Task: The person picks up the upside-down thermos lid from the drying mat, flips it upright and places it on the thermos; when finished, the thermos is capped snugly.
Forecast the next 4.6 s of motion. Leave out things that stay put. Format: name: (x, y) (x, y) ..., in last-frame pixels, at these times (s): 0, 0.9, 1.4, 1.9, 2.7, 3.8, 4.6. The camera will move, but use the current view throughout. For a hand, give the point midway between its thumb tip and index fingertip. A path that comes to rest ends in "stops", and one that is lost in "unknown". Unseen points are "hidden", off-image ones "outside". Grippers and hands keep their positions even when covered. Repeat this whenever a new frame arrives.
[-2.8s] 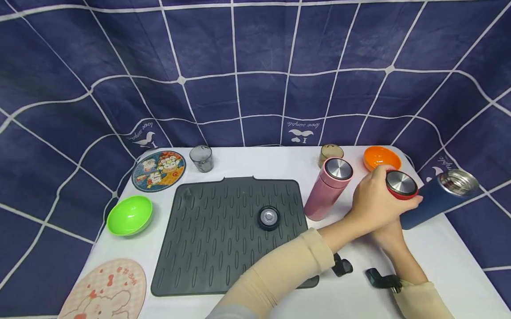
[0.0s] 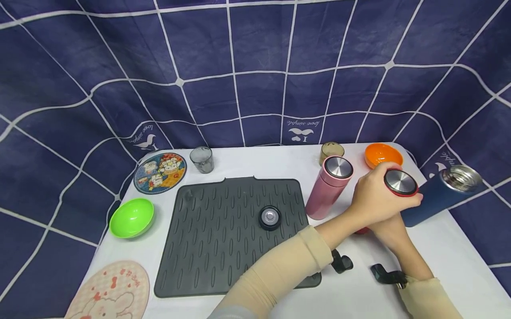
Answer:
red thermos lid with steel top: (401, 183) (399, 183) (396, 176) (392, 170) stops
left hand: (415, 183) (414, 185) (425, 185) (390, 250) (264, 218) (270, 220) (270, 217)

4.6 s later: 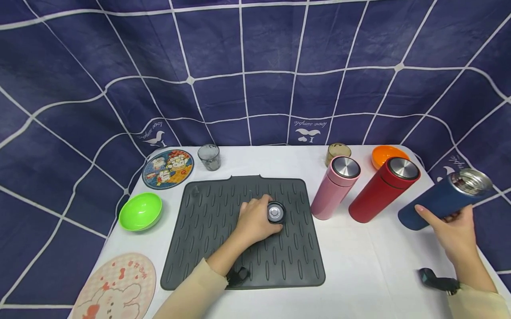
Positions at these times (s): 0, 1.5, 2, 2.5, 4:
dark blue thermos lid: (275, 213) (445, 234) (499, 204) (479, 187) (476, 179)
left hand: (276, 215) (457, 243) outside (491, 182) (485, 177)

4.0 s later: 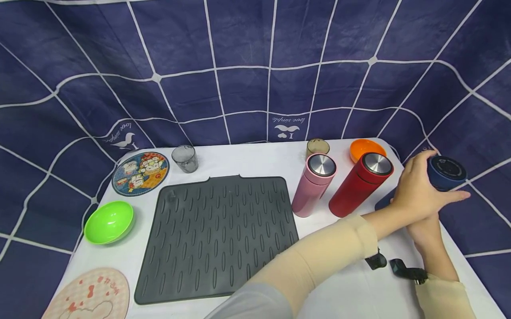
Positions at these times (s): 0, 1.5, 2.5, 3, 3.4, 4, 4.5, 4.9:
left hand: (454, 170) (445, 168) (442, 168) (441, 168) (442, 168) (443, 171) stops
right hand: (402, 198) (408, 195) (412, 193) (411, 194) stops

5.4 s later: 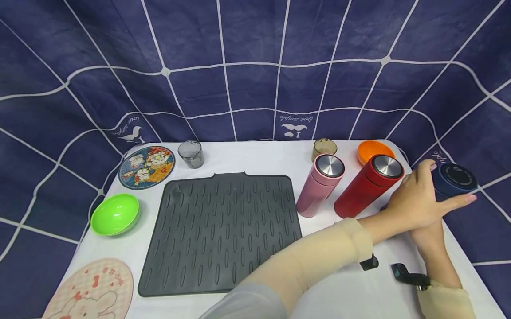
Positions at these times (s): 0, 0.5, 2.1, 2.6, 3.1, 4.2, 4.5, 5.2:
left hand: (457, 178) (456, 179) (467, 179) (468, 179) (473, 181) (470, 182) stops

